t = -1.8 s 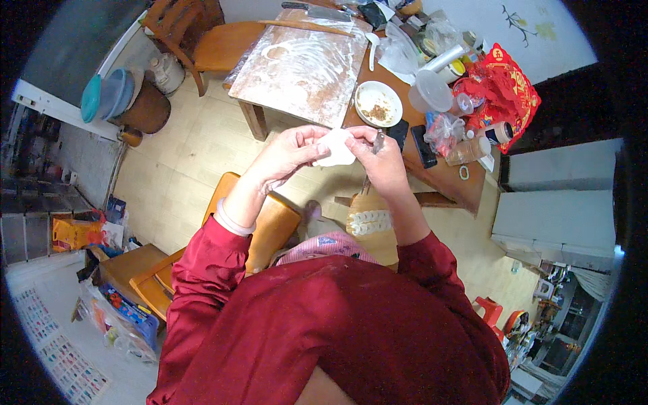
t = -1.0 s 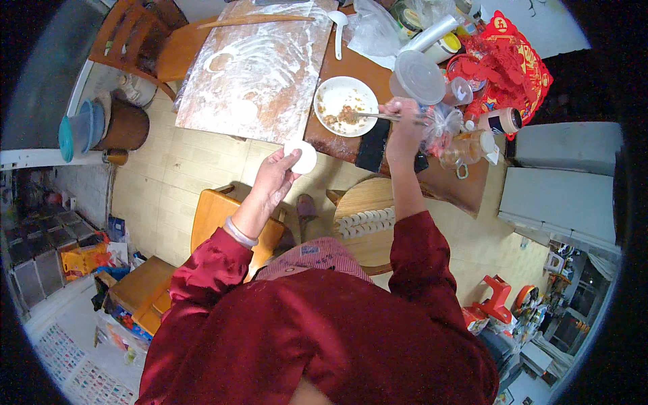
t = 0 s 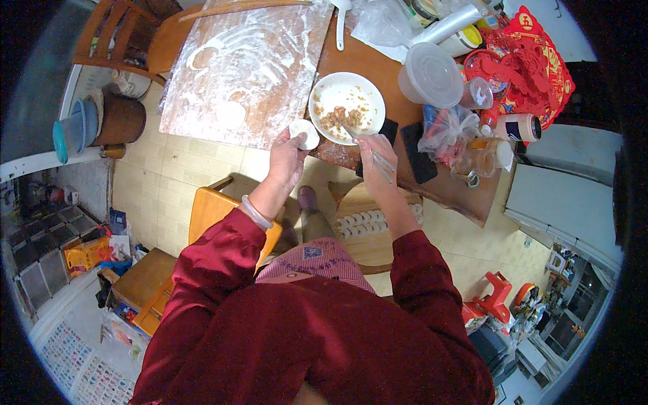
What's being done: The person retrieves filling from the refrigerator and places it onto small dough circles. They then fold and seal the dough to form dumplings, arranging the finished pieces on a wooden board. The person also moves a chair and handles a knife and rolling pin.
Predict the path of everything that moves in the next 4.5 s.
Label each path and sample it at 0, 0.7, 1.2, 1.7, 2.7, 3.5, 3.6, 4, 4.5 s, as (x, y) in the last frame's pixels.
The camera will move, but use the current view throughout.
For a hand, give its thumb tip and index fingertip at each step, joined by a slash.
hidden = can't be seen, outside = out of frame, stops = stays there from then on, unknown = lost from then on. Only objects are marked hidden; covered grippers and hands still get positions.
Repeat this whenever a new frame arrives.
pair of metal chopsticks: (369, 151) (360, 157) (332, 187) (352, 144) (354, 165) (360, 139) (359, 135) (353, 149) (342, 173)
left hand: (302, 134)/(303, 124) (309, 133)/(312, 120) (296, 126)/(308, 120) (292, 123)/(303, 119) (295, 120)/(303, 116) stops
right hand: (365, 143)/(361, 140) (361, 155)/(356, 152) (332, 196)/(329, 189) (355, 139)/(350, 137) (357, 162)/(349, 161) (365, 131)/(357, 131) (362, 131)/(356, 129) (362, 148)/(351, 149) (336, 173)/(334, 168)

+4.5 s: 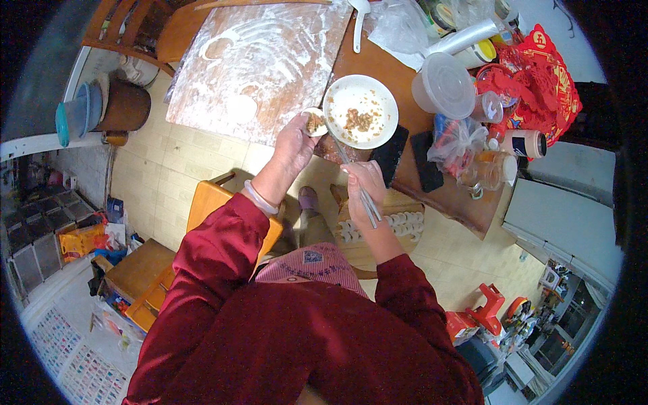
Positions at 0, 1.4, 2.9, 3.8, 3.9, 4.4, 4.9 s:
white dumpling wrapper: (316, 123) (312, 145) (313, 147) (324, 144) stops
pair of metal chopsticks: (352, 174) (389, 145) (403, 145) (389, 162) stops
left hand: (304, 114)/(314, 110) (294, 132)/(310, 129) (299, 136)/(312, 134) (307, 132)/(322, 129) (306, 130)/(322, 128) stops
right hand: (346, 174)/(344, 168) (399, 135)/(386, 141) (430, 142)/(409, 142) (422, 151)/(401, 157) (419, 152)/(398, 158) (422, 154)/(398, 157) (427, 159)/(405, 163)

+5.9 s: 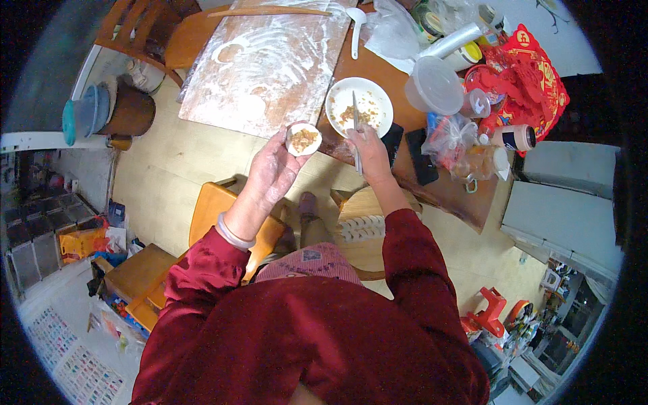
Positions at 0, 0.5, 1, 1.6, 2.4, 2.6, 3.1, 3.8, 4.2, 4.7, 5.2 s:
white dumpling wrapper: (303, 140) (283, 148) (272, 172) (240, 211) (227, 213) (228, 213) (221, 213) (213, 224) (204, 232) (191, 232) (182, 244)
pair of metal chopsticks: (357, 132) (360, 135) (360, 145) stops
left hand: (281, 129)/(299, 123) (253, 138)/(278, 129) (240, 161)/(272, 149) (254, 217)/(255, 179) (225, 220)/(224, 187) (229, 222)/(227, 190) (221, 225)/(221, 190) (222, 231)/(217, 194) (225, 225)/(194, 182) (213, 237)/(212, 210) (202, 243)/(190, 222)
right hand: (349, 144)/(353, 133) (364, 144)/(355, 129) (293, 193)/(287, 179) (247, 214)/(243, 205) (253, 223)/(255, 213) (253, 221)/(256, 210) (242, 216)/(242, 202) (231, 222)/(222, 210) (218, 240)/(198, 233) (204, 241)/(189, 236) (185, 253)/(173, 247)

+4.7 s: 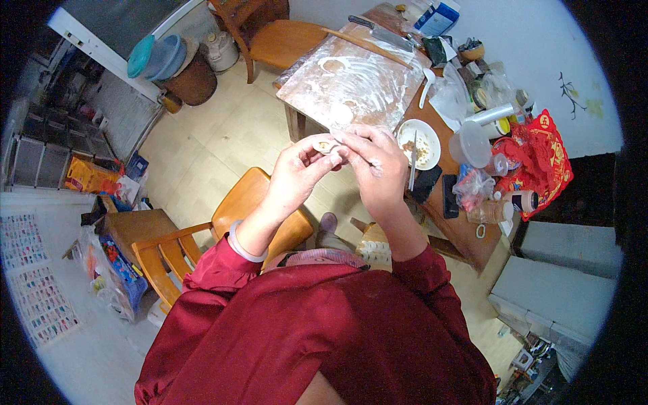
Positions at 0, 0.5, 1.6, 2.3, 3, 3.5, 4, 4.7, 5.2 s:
white dumpling wrapper: (326, 147) (313, 153) (319, 170) (321, 170) (326, 158) (320, 149) (321, 149) (321, 152) (329, 155)
left hand: (336, 159)/(340, 143) (322, 162)/(322, 143) (318, 166)/(322, 167) (317, 162)/(327, 158) (322, 159)/(327, 145) (321, 159)/(322, 138) (318, 158)/(321, 139) (315, 158)/(319, 142) (326, 158)/(334, 151)
right hand: (343, 152)/(341, 140) (324, 154)/(320, 145) (324, 149)/(321, 145) (324, 150)/(324, 147) (332, 146)/(331, 142) (339, 149)/(345, 144) (345, 139)/(351, 138) (365, 132)/(363, 128) (348, 131)/(351, 140)

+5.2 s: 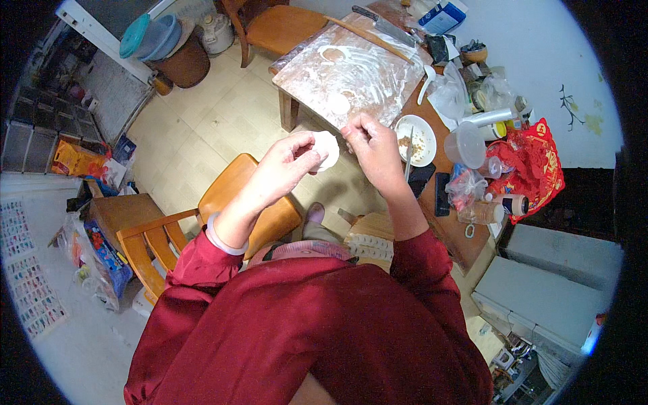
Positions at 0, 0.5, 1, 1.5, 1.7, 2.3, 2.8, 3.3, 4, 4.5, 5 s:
white dumpling wrapper: (325, 151) (319, 167) (315, 165) (317, 167) (319, 169) (316, 159) (314, 153) (312, 151) (311, 149) (310, 149) (315, 159)
left hand: (322, 155)/(330, 148) (319, 168)/(320, 176) (314, 166)/(324, 170) (317, 168)/(323, 175) (319, 168)/(324, 176) (315, 157)/(323, 162) (311, 153)/(318, 158) (310, 150)/(318, 150) (311, 154)/(316, 144) (309, 152)/(308, 139) (318, 164)/(316, 143)
right hand: (346, 127)/(349, 136) (327, 152)/(334, 157) (330, 142)/(335, 150) (331, 148)/(337, 158) (329, 155)/(334, 165) (333, 151)/(332, 164) (329, 158)/(327, 170) (325, 162)/(323, 175) (325, 166)/(323, 173) (326, 169)/(327, 176) (325, 161)/(327, 147)

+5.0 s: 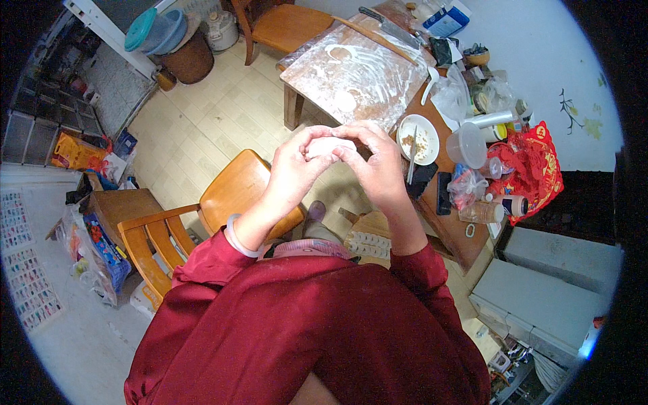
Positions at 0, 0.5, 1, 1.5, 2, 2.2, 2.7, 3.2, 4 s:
white dumpling wrapper: (330, 148) (335, 147) (334, 140) (338, 140) (340, 144) (338, 145) (340, 141) (343, 143) (342, 157)
left hand: (332, 153)/(330, 133) (319, 143)/(334, 134) (321, 145)/(332, 130) (330, 148)/(336, 130) (336, 145)/(342, 136) (331, 144)/(337, 137) (323, 139)/(334, 129) (331, 144)/(339, 129) (336, 169)/(346, 141)
right hand: (340, 150)/(342, 136) (346, 140)/(348, 133) (351, 148)/(351, 149) (347, 146)/(350, 136) (344, 146)/(347, 135) (341, 148)/(345, 136) (344, 146)/(347, 136) (341, 155)/(353, 126) (330, 160)/(342, 136)

